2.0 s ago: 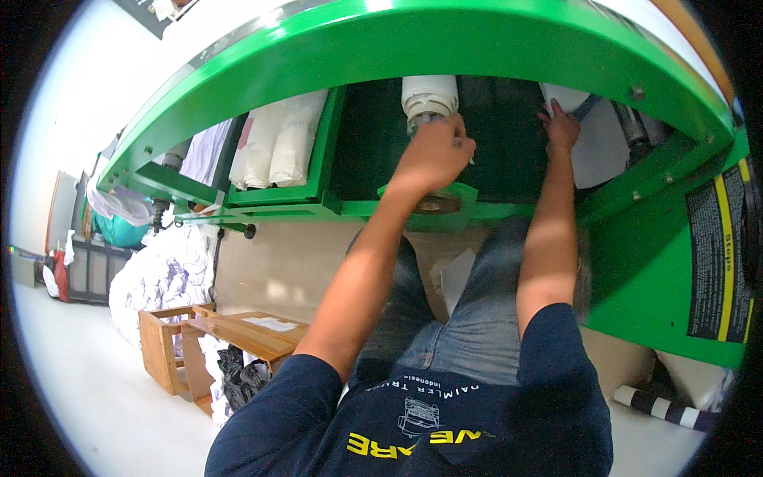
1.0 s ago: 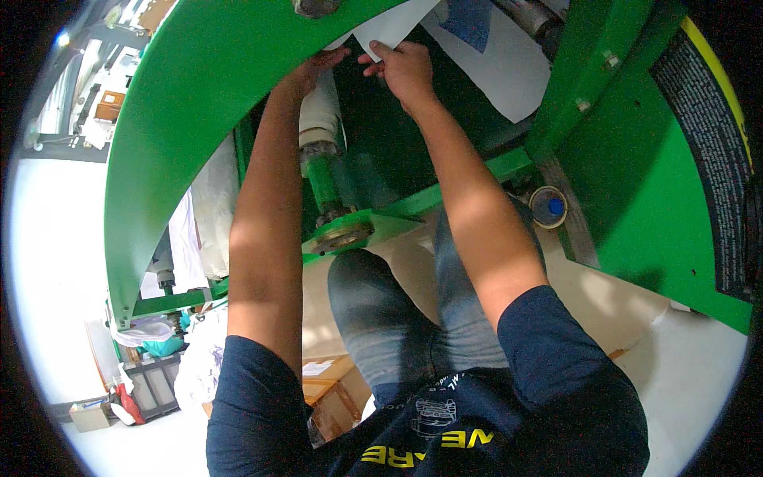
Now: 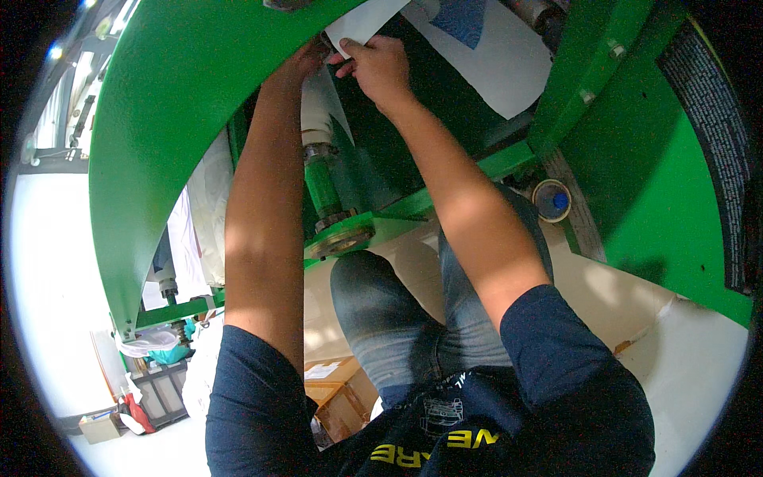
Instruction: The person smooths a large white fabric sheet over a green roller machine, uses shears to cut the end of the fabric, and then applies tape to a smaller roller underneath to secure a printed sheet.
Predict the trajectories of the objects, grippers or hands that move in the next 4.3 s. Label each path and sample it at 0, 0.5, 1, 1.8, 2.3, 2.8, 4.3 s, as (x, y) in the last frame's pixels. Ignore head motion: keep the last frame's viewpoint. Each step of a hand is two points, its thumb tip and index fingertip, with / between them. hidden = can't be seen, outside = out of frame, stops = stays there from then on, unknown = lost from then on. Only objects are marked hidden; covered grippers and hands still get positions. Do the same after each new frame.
white paper sheet with blue print: (367, 19) (371, 18) (359, 22) (358, 38) (481, 59) (458, 45) (362, 47)
left hand: (323, 16)/(321, 15) (339, 11)/(337, 10) (310, 47)/(310, 33) (320, 34)/(316, 27) (335, 48)/(327, 39) (323, 53)/(315, 44) (309, 57)/(302, 47)
right hand: (340, 41)/(335, 48) (343, 44)/(339, 51) (334, 47)/(327, 52) (375, 48)/(362, 63) (367, 55)/(364, 62) (356, 63)/(355, 70) (346, 54)/(347, 64)

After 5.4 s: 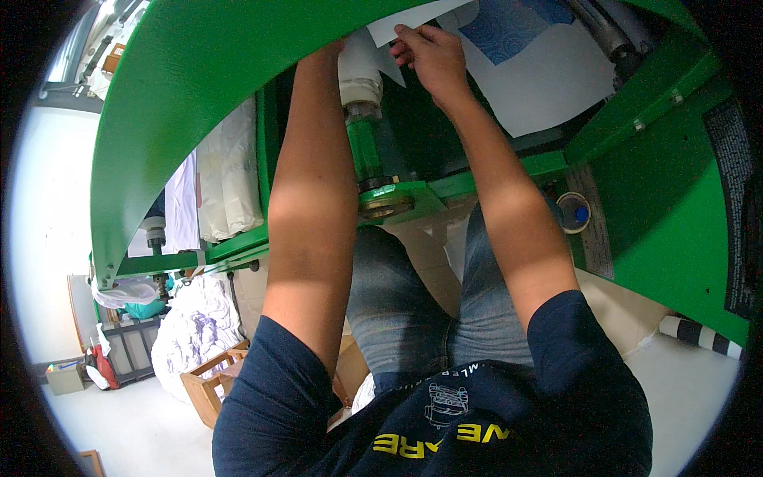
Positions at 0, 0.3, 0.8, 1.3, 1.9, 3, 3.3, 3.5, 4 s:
white paper sheet with blue print: (415, 19) (418, 19) (418, 21) (418, 23) (394, 29) stops
left hand: (348, 22)/(345, 13) (352, 26)/(345, 19) (340, 20)/(314, 15) (343, 24)/(316, 22) (328, 21)/(305, 9) (325, 30)/(306, 0) (323, 33)/(303, 8) (323, 34)/(301, 15) (324, 32)/(305, 19)
right hand: (397, 29)/(394, 41) (395, 29)/(393, 42) (393, 33)/(392, 45) (393, 37)/(395, 51) (379, 76)/(372, 61) (389, 59)/(390, 71) (388, 58)/(388, 69) (386, 58)/(386, 70) (387, 53)/(394, 59)

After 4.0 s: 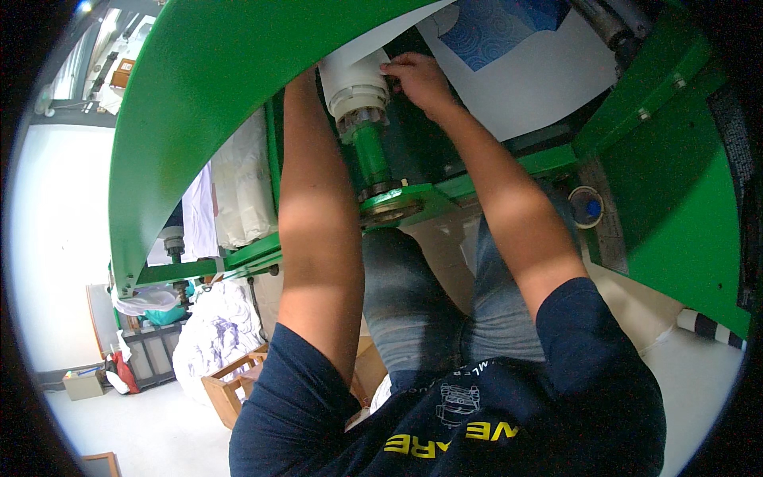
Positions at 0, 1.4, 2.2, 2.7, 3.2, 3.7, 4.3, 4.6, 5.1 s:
white paper sheet with blue print: (384, 36) (380, 33) (376, 32) (373, 34) (370, 35) (362, 37) (371, 32) stops
left hand: (315, 44)/(295, 33) (319, 34)/(300, 22) (312, 32)/(290, 23) (305, 24)/(295, 28) (295, 46)/(314, 59) (310, 50)/(323, 56) (324, 29)/(319, 25) (332, 24)/(324, 19) (319, 36)/(325, 48)
right hand: (377, 61)/(386, 65) (360, 46)/(373, 61) (353, 51)/(366, 63) (349, 54)/(360, 63) (387, 50)/(384, 43) (406, 38)/(405, 36) (404, 41)/(403, 38) stops

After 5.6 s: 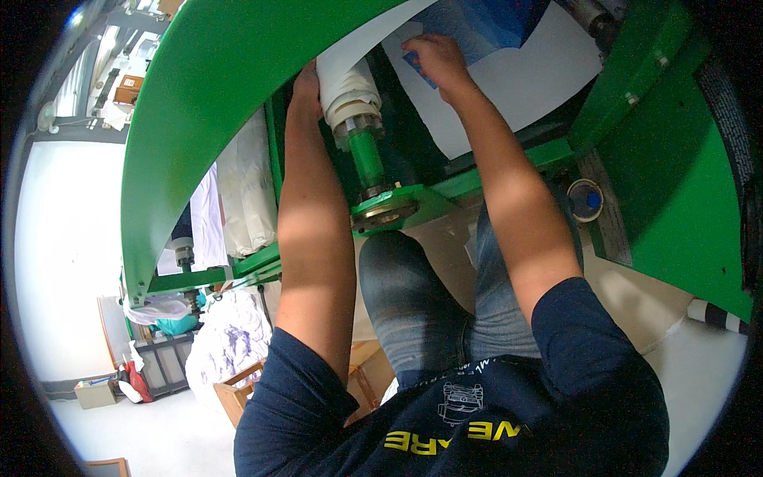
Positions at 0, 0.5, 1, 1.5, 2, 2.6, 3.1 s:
white paper sheet with blue print: (367, 36) (372, 36) (370, 37) (367, 39) (487, 67) (501, 88) (501, 88)
small white roller on green shaft: (349, 93) (354, 92) (353, 94) (350, 96) (358, 100) (337, 134) (337, 134)
left hand: (316, 46)/(332, 56) (334, 34)/(339, 46) (319, 49)/(335, 58) (316, 59)/(341, 57) (307, 52)/(319, 54) (113, 316)/(136, 269) (142, 219)/(137, 201)
right hand: (405, 46)/(403, 45) (406, 48)/(403, 45) (407, 47)/(407, 45) (410, 48)/(412, 46) (422, 125)/(432, 89) (432, 128)/(449, 120) outside

